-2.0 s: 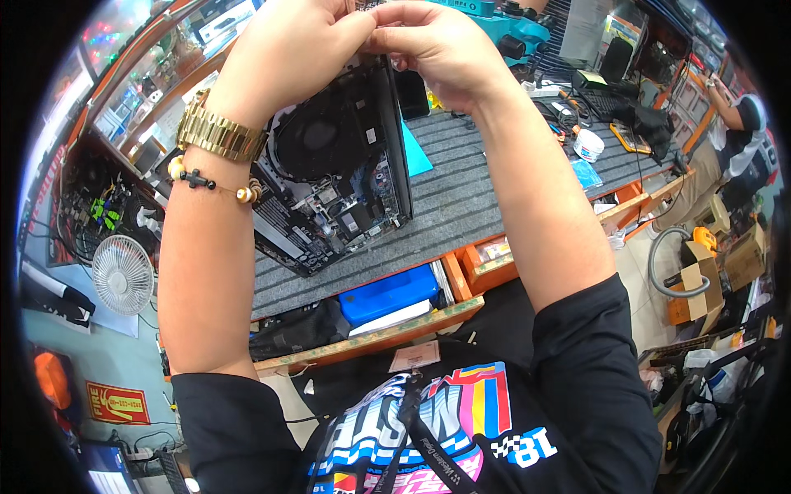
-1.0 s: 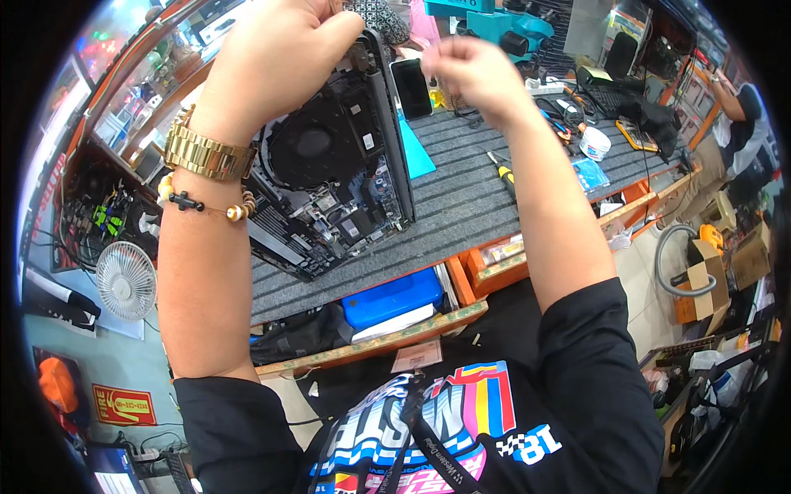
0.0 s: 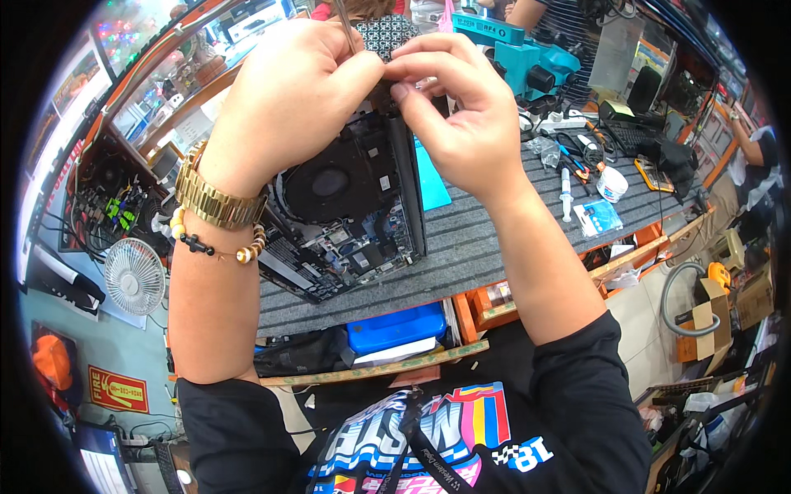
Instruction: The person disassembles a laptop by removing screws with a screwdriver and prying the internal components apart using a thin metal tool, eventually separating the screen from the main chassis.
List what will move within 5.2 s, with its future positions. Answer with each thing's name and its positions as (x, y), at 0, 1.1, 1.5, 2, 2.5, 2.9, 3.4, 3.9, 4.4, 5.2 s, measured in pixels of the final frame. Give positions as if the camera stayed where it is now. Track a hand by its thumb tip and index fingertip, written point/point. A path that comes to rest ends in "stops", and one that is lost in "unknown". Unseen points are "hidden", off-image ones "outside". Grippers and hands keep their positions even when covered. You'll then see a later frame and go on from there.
open laptop with exposed internals: (342, 204) (343, 207) (340, 204) (340, 204) (338, 206) (338, 208) (331, 213) (332, 213) (333, 225) (246, 157)
left hand: (371, 61)/(341, 74) (374, 60)/(345, 85) (367, 54)/(341, 82) (364, 43)/(335, 69) (377, 42)/(363, 67) (396, 43)/(396, 55) (354, 98)/(369, 64) (375, 94)/(369, 69) (358, 88)/(361, 83) (349, 103)/(350, 97)
right hand: (395, 89)/(382, 65) (404, 103)/(389, 85) (405, 101)/(388, 83) (406, 101)/(387, 83) (415, 88)/(402, 67) (396, 63)/(391, 47) (478, 159)/(484, 164) (484, 177)/(489, 169) (439, 84)/(401, 68) (450, 60)/(421, 53)

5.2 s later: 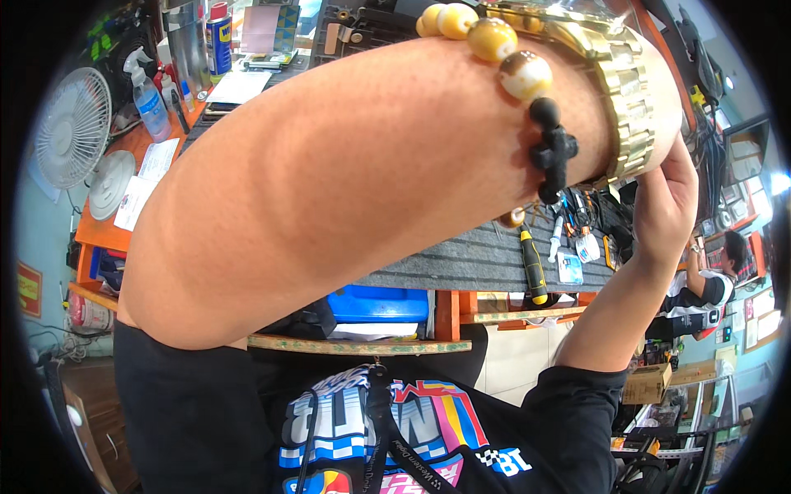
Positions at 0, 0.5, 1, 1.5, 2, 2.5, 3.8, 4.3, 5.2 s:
open laptop with exposed internals: (365, 31) (460, 225) (401, 133) (326, 36) (440, 150) (437, 147) (426, 96) (446, 129) (448, 140)
left hand: (601, 119)/(591, 107) (601, 128)/(593, 111) (596, 129)/(590, 112) (608, 201)/(606, 177) (497, 250)/(501, 232) (499, 237)/(495, 235) (551, 168)/(553, 159) (569, 148)/(566, 143) (570, 143)/(589, 132)
right hand: (638, 142)/(627, 119) (639, 141)/(626, 122) (639, 144)/(626, 127) (640, 150)/(627, 124) (628, 137)/(613, 110) (627, 139)/(613, 111) (633, 151)/(618, 124) (629, 150)/(616, 119) (630, 147)/(617, 116)

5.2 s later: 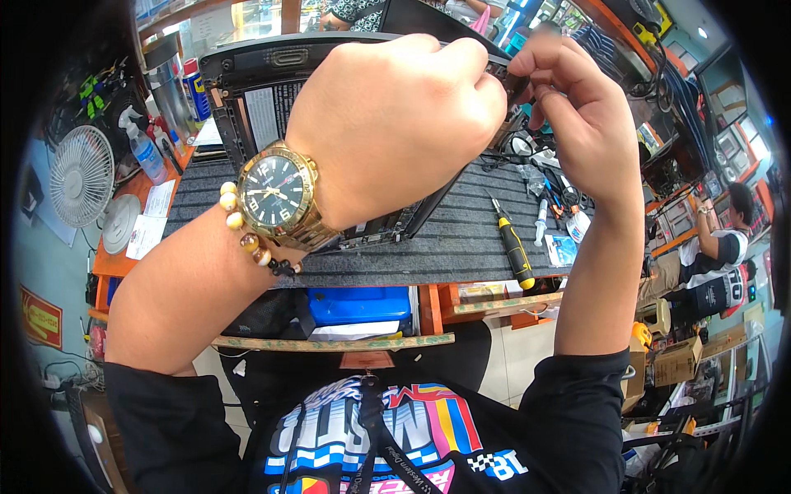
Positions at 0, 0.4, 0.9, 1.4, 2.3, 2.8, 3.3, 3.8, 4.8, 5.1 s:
open laptop with exposed internals: (346, 136) (352, 147) (358, 155) (360, 159) (360, 165) stops
yellow and black screwdriver: (514, 247) (514, 247) (507, 234) (555, 216) (594, 202) stops
left hand: (454, 103)/(473, 87) (449, 104)/(474, 89) (456, 99)/(480, 88) (475, 92)/(484, 85) stops
right hand: (545, 91)/(515, 64) (565, 102)/(550, 64) (498, 253)/(521, 245) (547, 240)/(559, 240) (580, 225)/(615, 206) (579, 224)/(616, 205) (587, 222)/(622, 204) stops

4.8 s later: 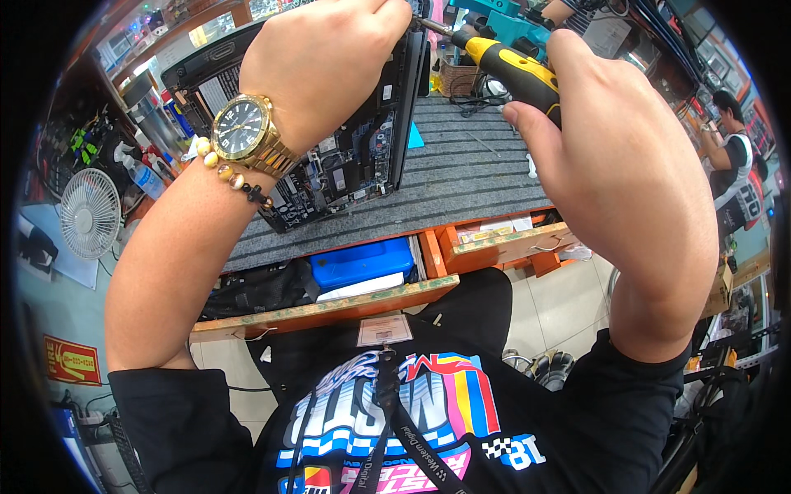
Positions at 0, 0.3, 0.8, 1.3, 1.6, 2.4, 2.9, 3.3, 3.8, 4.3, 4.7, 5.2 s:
open laptop with exposed internals: (316, 128) (317, 128) (318, 128) (313, 103) stops
yellow and black screwdriver: (514, 70) (516, 71) (526, 84) (545, 99) (549, 122) (501, 172) (487, 161) (495, 166) stops
thin metal pry tool: hidden hidden hidden (396, 21) (376, 42) (320, 228) (328, 244) (320, 256) (318, 254) (446, 215) (466, 134) (441, 123)
left hand: (384, 26)/(381, 28) (383, 28)/(380, 29) (380, 27)/(382, 28) (371, 36)/(365, 27) (350, 56)/(346, 52) (301, 243)/(300, 237) (317, 254)/(315, 247) (309, 267)/(307, 257) (308, 263)/(305, 256) (435, 223)/(430, 221) (463, 140)/(457, 143) (418, 116)/(410, 114)
right hand: (529, 107)/(558, 77) (526, 103)/(558, 74) (539, 116)/(570, 89) (552, 131)/(584, 106) (550, 152)/(580, 132) (502, 186)/(514, 169) (475, 163)/(484, 145) (454, 148)/(460, 147) (422, 114)/(426, 114) (455, 117)/(461, 116) (516, 153)/(521, 150) (519, 165)/(526, 160)

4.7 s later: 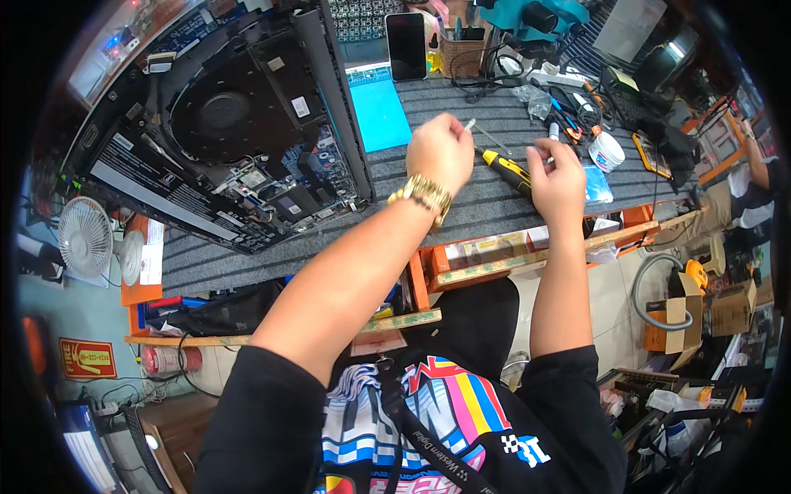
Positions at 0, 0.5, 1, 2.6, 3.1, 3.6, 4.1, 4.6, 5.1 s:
open laptop with exposed internals: (210, 142) (210, 142) (210, 142) (210, 142) (210, 142) (165, 160) (108, 183) (99, 187) (136, 173)
thin metal pry tool: (468, 126) (439, 112) (415, 101) hidden hidden hidden hidden hidden (330, 163)
left hand: (465, 133)/(458, 137) (415, 102)/(406, 101) (411, 105)/(404, 105) (200, 315)/(162, 267) (161, 217)/(138, 168) (105, 205)/(141, 140) (39, 208)/(71, 131) (67, 199)/(85, 119) (113, 179)/(113, 110)
right hand: (530, 151)/(537, 145) (534, 166)/(543, 159) (534, 168)/(541, 161) (535, 145)/(542, 147) (477, 96)/(485, 83) (414, 136)/(422, 117) (539, 156)/(543, 146) (541, 120)/(547, 121) (346, 179)/(338, 161)

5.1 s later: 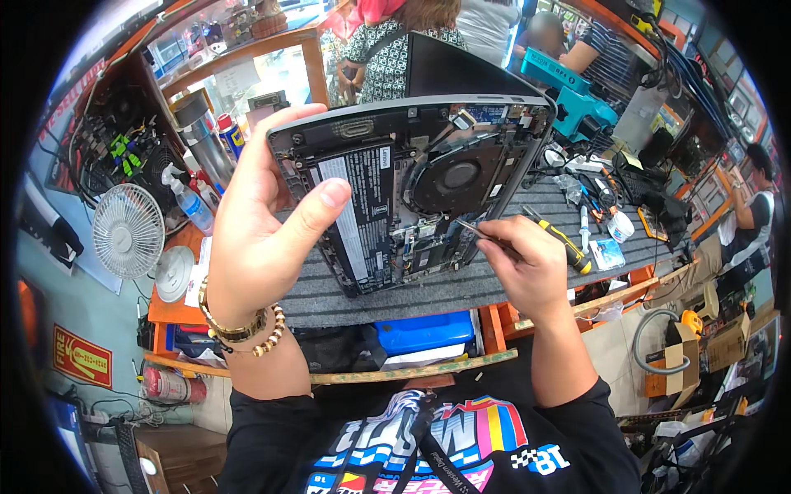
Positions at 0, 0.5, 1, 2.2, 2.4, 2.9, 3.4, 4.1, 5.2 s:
open laptop with exposed internals: (414, 195) (385, 192) (392, 182) (393, 195) (390, 196) (389, 198) (385, 201) (387, 200) (391, 200)
thin metal pry tool: (475, 230) (466, 224) (469, 223) (463, 242) (459, 246) (443, 222) (444, 215) (436, 228) (430, 212)
left hand: (344, 184)/(322, 109) (348, 190)/(327, 129) (344, 202)/(316, 139) (333, 197)/(310, 135) (333, 197)/(310, 136) (334, 197)/(309, 133) (335, 198)/(314, 140) stops
right hand: (483, 244)/(486, 230) (475, 235)/(478, 224) (478, 232)/(483, 231) (463, 249)/(467, 242) (452, 256)/(456, 241) (438, 227)/(448, 222) (447, 224)/(450, 219) (441, 234)/(444, 231) (438, 220)/(437, 209)

